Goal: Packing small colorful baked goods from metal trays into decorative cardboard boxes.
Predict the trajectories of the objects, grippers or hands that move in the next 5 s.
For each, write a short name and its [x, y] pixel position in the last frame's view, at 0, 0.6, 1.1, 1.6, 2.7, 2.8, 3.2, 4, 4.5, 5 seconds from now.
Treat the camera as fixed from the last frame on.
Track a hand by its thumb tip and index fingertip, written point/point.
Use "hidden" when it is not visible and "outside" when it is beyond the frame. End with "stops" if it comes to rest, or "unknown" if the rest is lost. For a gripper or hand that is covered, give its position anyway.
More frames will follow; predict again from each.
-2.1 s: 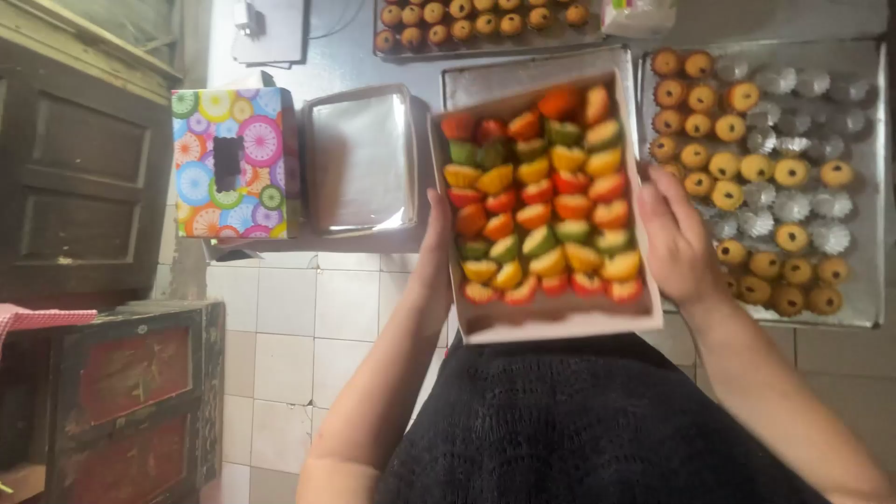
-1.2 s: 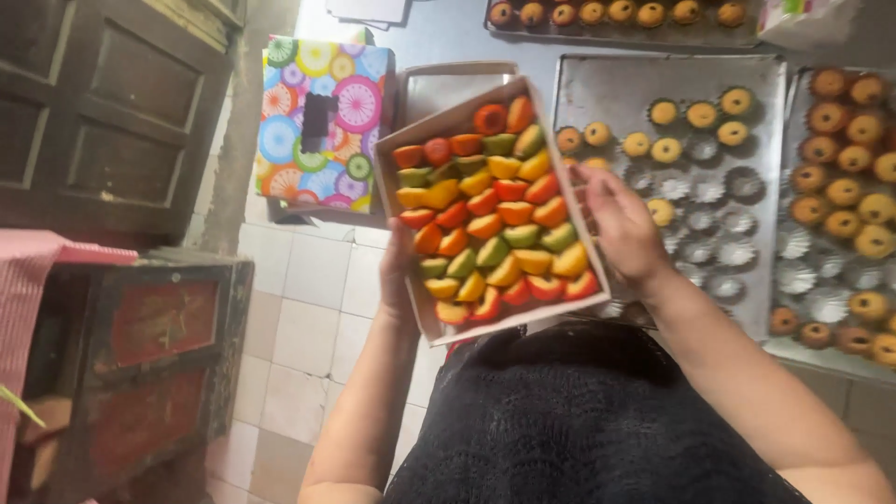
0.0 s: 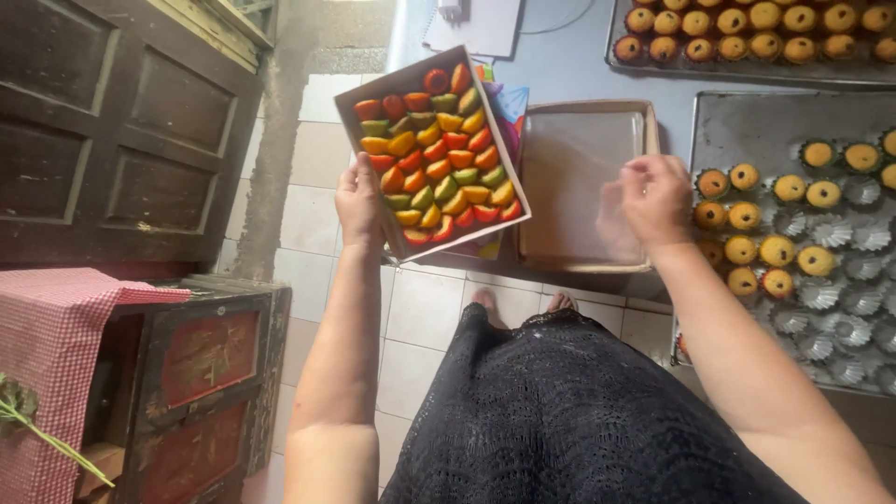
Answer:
cardboard box full of colorful cakes: [433, 157] [431, 150] [431, 150] [434, 153] [365, 134] [370, 136] [458, 209] [481, 257] [589, 321] outside
colorful patterned box lid: [507, 119] [507, 119] [507, 119] [502, 130] [576, 122] [552, 126] [457, 208] [480, 257] [592, 324] outside
clear plastic sheet: [588, 185] [468, 108] [404, 145] hidden hidden hidden hidden hidden hidden hidden
left hand: [365, 153]/[376, 160] [371, 137]/[344, 112] [392, 148]/[364, 118] [368, 140]/[376, 160] [268, 124]/[322, 103] [286, 123]/[342, 112] [361, 150]/[415, 154] [421, 227]/[434, 181] [492, 324]/[521, 303] outside
right hand: [625, 176]/[629, 171] [571, 161]/[599, 131] [468, 171]/[493, 112] [509, 192]/[504, 196] [661, 126]/[628, 104] [650, 128]/[607, 128] [488, 195]/[533, 149] [570, 131]/[601, 117] [751, 318]/[739, 291] outside

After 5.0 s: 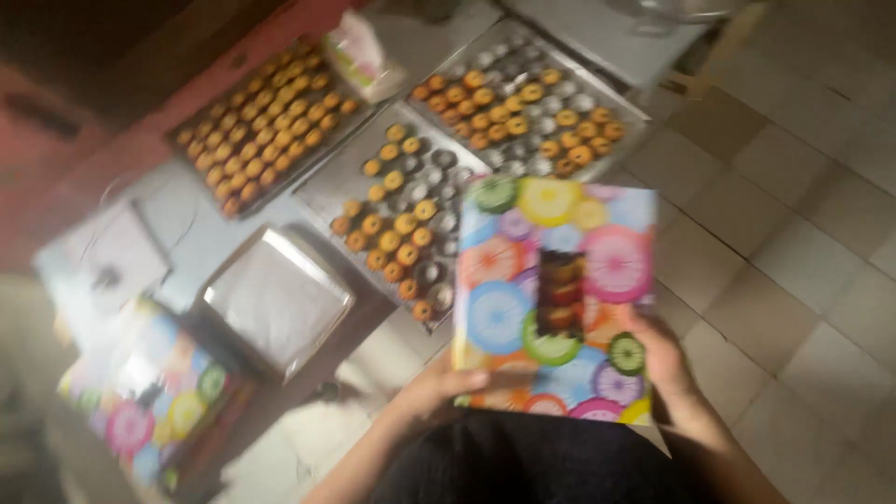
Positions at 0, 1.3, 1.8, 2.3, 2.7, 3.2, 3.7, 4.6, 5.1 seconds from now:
cardboard box full of colorful cakes: [557, 297] [172, 216] [129, 221] [144, 228] [144, 228] [144, 228] [144, 228] hidden hidden
colorful patterned box lid: [557, 297] [173, 215] [130, 221] [195, 247] stops
colorful patterned box lid: [144, 389] [144, 389] [194, 364] [194, 369] [189, 377] [193, 379] [167, 360] [105, 265] [105, 265]
plain cardboard box base: hidden hidden [172, 377] [168, 379] [157, 382] [157, 382] [168, 430] [198, 384] [149, 381]
clear plastic sheet: [276, 301] [276, 301] [276, 301] [276, 301] [276, 301] [276, 301] [276, 301] [276, 301] [256, 303]
left hand: [488, 380]/[515, 339] [135, 351]/[142, 338] [187, 429]/[166, 443] [140, 422]/[155, 434] [144, 437]/[136, 454] [123, 447]/[118, 454] [52, 458]/[104, 432] [167, 443]/[161, 440] [225, 331]/[166, 314]
right hand: [627, 312]/[607, 304] [224, 213]/[249, 219] [160, 207]/[186, 204] [214, 343]/[241, 322] [203, 353]/[222, 335] [213, 357]/[229, 340] [183, 336]/[197, 336] [282, 276]/[281, 249] [267, 276]/[246, 278]

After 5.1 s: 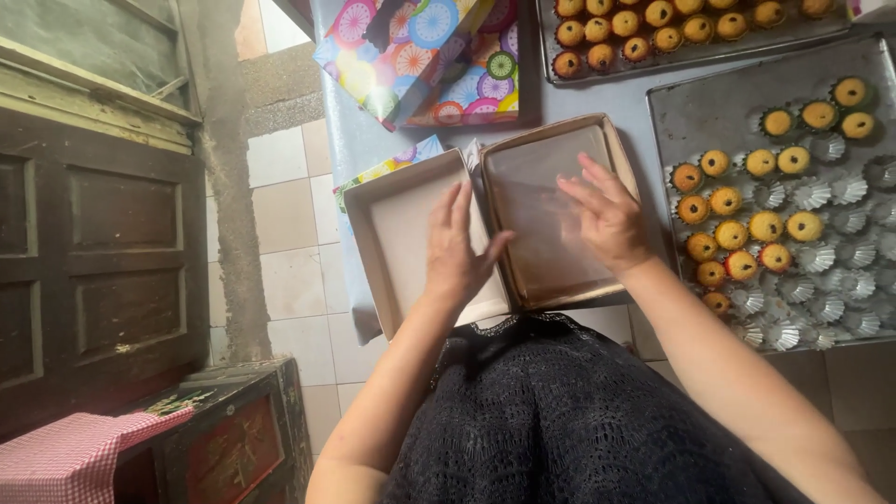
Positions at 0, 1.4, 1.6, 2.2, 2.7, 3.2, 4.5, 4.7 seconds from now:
plain cardboard box base: [417, 245] [431, 247] [428, 248] [407, 244] [529, 266] [679, 270] [671, 259] [692, 270]
clear plastic sheet: [546, 217] [433, 242] [430, 244] [403, 243] [505, 261] [636, 262] [625, 247] [639, 255]
small red cake: [774, 258] [774, 258] [774, 258] [774, 258] [775, 260] [767, 257] [729, 291] [744, 299]
left hand: [509, 236]/[466, 183] [393, 247]/[379, 212] [404, 252]/[388, 236] [354, 267]/[355, 284] [487, 314]/[464, 292] [616, 310]/[596, 295] [604, 311]/[603, 294] [623, 310]/[617, 300]
right hand: [578, 195]/[560, 186] [575, 218]/[619, 170] [562, 245]/[582, 238] [776, 284]/[798, 261] [764, 275]/[781, 250] [751, 273]/[767, 244] [740, 293]/[737, 260] [745, 292]/[746, 261]

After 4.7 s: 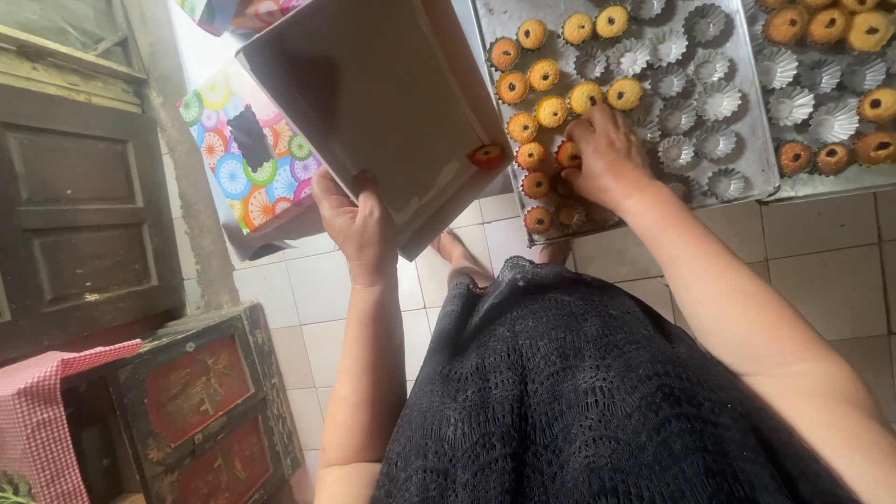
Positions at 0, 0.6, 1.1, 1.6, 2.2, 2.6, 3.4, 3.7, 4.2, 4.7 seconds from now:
plain cardboard box base: [378, 112] [405, 107] [368, 111] [372, 109] [365, 105] [375, 101] [391, 105] [392, 99] [389, 109] [389, 121]
clear plastic sheet: [385, 119] [408, 114] [375, 118] [378, 115] [371, 112] [380, 108] [396, 112] [397, 106] [394, 115] [394, 128]
small red cake: [486, 155] [485, 152] [485, 149] [488, 145] [484, 140] [492, 135] [503, 139] [506, 134] [508, 132] [517, 147]
small red cake: [568, 154] [524, 164] [462, 165] [464, 160] [462, 156] [469, 153] [480, 153] [483, 147] [486, 147] [498, 153]
small red cake: [531, 157] [529, 155] [528, 154] [544, 135] [441, 177] [446, 174] [460, 174] [462, 168] [465, 170] [477, 172]
small red cake: [535, 185] [535, 185] [535, 185] [535, 185] [535, 185] [542, 183] [440, 196] [443, 189] [448, 193] [450, 204]
small red cake: [538, 220] [538, 220] [538, 220] [538, 220] [538, 220] [538, 220] [538, 220] [540, 217] [549, 189] [436, 228]
left hand: [359, 172]/[350, 161] [382, 162]/[374, 152] [350, 171]/[340, 165] [354, 164]/[344, 161] [339, 165]/[340, 162] [345, 163]/[342, 158] [359, 161]/[358, 157] [361, 155]/[360, 150] [358, 161]/[354, 147] [355, 176]/[355, 161]
right hand: [571, 174]/[570, 141] [515, 177]/[514, 155] [520, 175]/[536, 144] [540, 147]/[542, 125] [554, 188]/[541, 173] [546, 197]/[543, 174] [535, 214]/[552, 208] [544, 238]/[543, 214] [551, 214]/[546, 177] [472, 203]/[467, 204]

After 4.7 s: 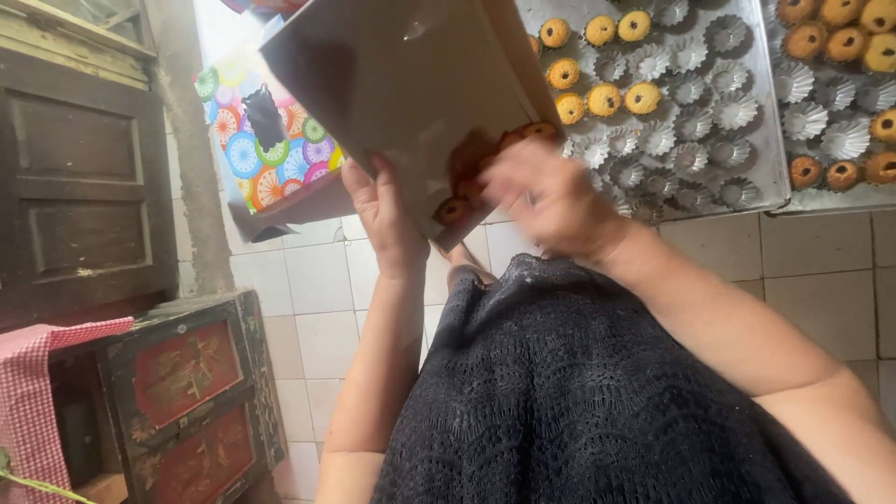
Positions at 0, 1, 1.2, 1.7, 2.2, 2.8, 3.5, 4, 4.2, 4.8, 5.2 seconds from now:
plain cardboard box base: [413, 101] [454, 87] [440, 93] [406, 103] [432, 94] [383, 97] [397, 85] [388, 95] [389, 95] [397, 92] [406, 94]
clear plastic sheet: [417, 108] [456, 95] [444, 100] [410, 110] [434, 101] [387, 104] [401, 92] [392, 102] [393, 102] [402, 99] [410, 101]
small red cake: [538, 136] hidden hidden [527, 144] [516, 140] [502, 134] [518, 125] [506, 131] [507, 133] [518, 130] [524, 132]
small red cake: [517, 142] [540, 154] [526, 156] [499, 157] [489, 155] [478, 152] [494, 144] [483, 150] [485, 152] [494, 148] [499, 150]
small red cake: [495, 159] [517, 165] [506, 170] [480, 170] [471, 167] [460, 164] [474, 155] [464, 160] [465, 163] [474, 159] [479, 162]
small red cake: [466, 189] [493, 186] [482, 191] [459, 192] [480, 184] [441, 186] [453, 176] [445, 183] [446, 184] [454, 179] [458, 182]
small red cake: [451, 211] [474, 204] [464, 210] [442, 212] [464, 204] [427, 205] [438, 197] [432, 202] [433, 205] [441, 200] [443, 203]
small yellow cake: [643, 98] [563, 120] [546, 127] [513, 127] [502, 122] [490, 117] [505, 108] [492, 115] [494, 117] [506, 113] [511, 116]
small yellow cake: [603, 99] hidden hidden [606, 102] [540, 122] [466, 137] [481, 127] [469, 134] [471, 136] [481, 131] [486, 135]
small yellow cake: [568, 108] [568, 108] [568, 108] [568, 108] [568, 110] [567, 112] [590, 110] [579, 112] [585, 112] [612, 106] [605, 107]
fluted metal cake mold: hidden hidden hidden [569, 113] [569, 113] [569, 113] [569, 113] [578, 116] [583, 114] [614, 100] [597, 115]
left hand: [375, 153]/[375, 138] [419, 147]/[419, 127] [400, 152]/[402, 136] [375, 163]/[371, 139] [405, 148]/[400, 126] [354, 160]/[356, 143] [370, 145]/[370, 128] [363, 149]/[363, 135] [365, 155]/[364, 139] [373, 148]/[373, 133] [380, 149]/[379, 133]
right hand: [488, 190]/[483, 190] [552, 132]/[567, 123] [545, 123]/[553, 121] [606, 118]/[610, 82] [547, 134]/[540, 94] [564, 125]/[569, 98] [612, 95]/[597, 102] [572, 133]/[581, 107] [581, 128]/[590, 91] [623, 97]/[629, 98] [586, 115]/[614, 95]

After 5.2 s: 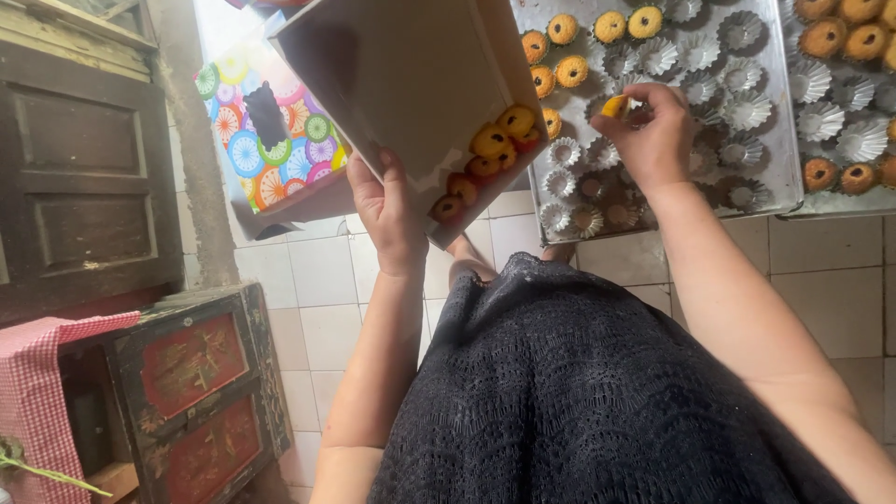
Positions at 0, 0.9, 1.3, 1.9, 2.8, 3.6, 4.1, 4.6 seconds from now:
plain cardboard box base: [409, 98] [367, 117] [375, 113] [386, 114] [404, 89] [353, 81] outside outside
clear plastic sheet: [413, 105] [372, 123] [379, 119] [390, 120] [408, 96] [358, 87] [366, 3] outside
small red cake: [529, 137] [487, 149] [494, 145] [503, 147] hidden [470, 129] hidden hidden
small red cake: [504, 155] [465, 168] [472, 164] [480, 164] hidden [447, 147] hidden hidden
small red cake: [462, 188] [428, 205] [434, 200] hidden hidden hidden hidden hidden
small red cake: [447, 209] [415, 223] [420, 217] [426, 220] [441, 197] hidden hidden hidden
small yellow cake: [517, 120] [474, 133] [480, 128] [490, 130] hidden [456, 112] [458, 47] [437, 52]
small yellow cake: [490, 140] [451, 153] [458, 147] [465, 146] hidden [430, 128] [431, 60] [407, 56]
small yellow cake: [613, 106] [431, 177] [438, 171] [445, 168] hidden [410, 149] [410, 77] [384, 72]
small yellow cake: [550, 123] [545, 126] [564, 107] [427, 195] [442, 171] [390, 173] [383, 96] [357, 89]
small yellow cake: [571, 70] [571, 70] [571, 70] [539, 98] [467, 160] [368, 192] [357, 108] [329, 100]
small green cake: [563, 28] [563, 28] [563, 28] [563, 28] [563, 28] [556, 27] [504, 12] [430, 31]
left hand: [382, 155]/[382, 137] [338, 178]/[341, 157] [351, 173]/[356, 159] [369, 170]/[362, 157] [380, 144]/[374, 124] [321, 146]/[323, 134] [324, 51]/[329, 37] [295, 37]/[301, 17]
right hand: [593, 116]/[623, 95] [543, 151]/[555, 114] [558, 122]/[569, 101] [536, 91]/[522, 92] [474, 171]/[457, 134] [568, 35]/[548, 6] [513, 10]/outside [553, 37]/[555, 20]

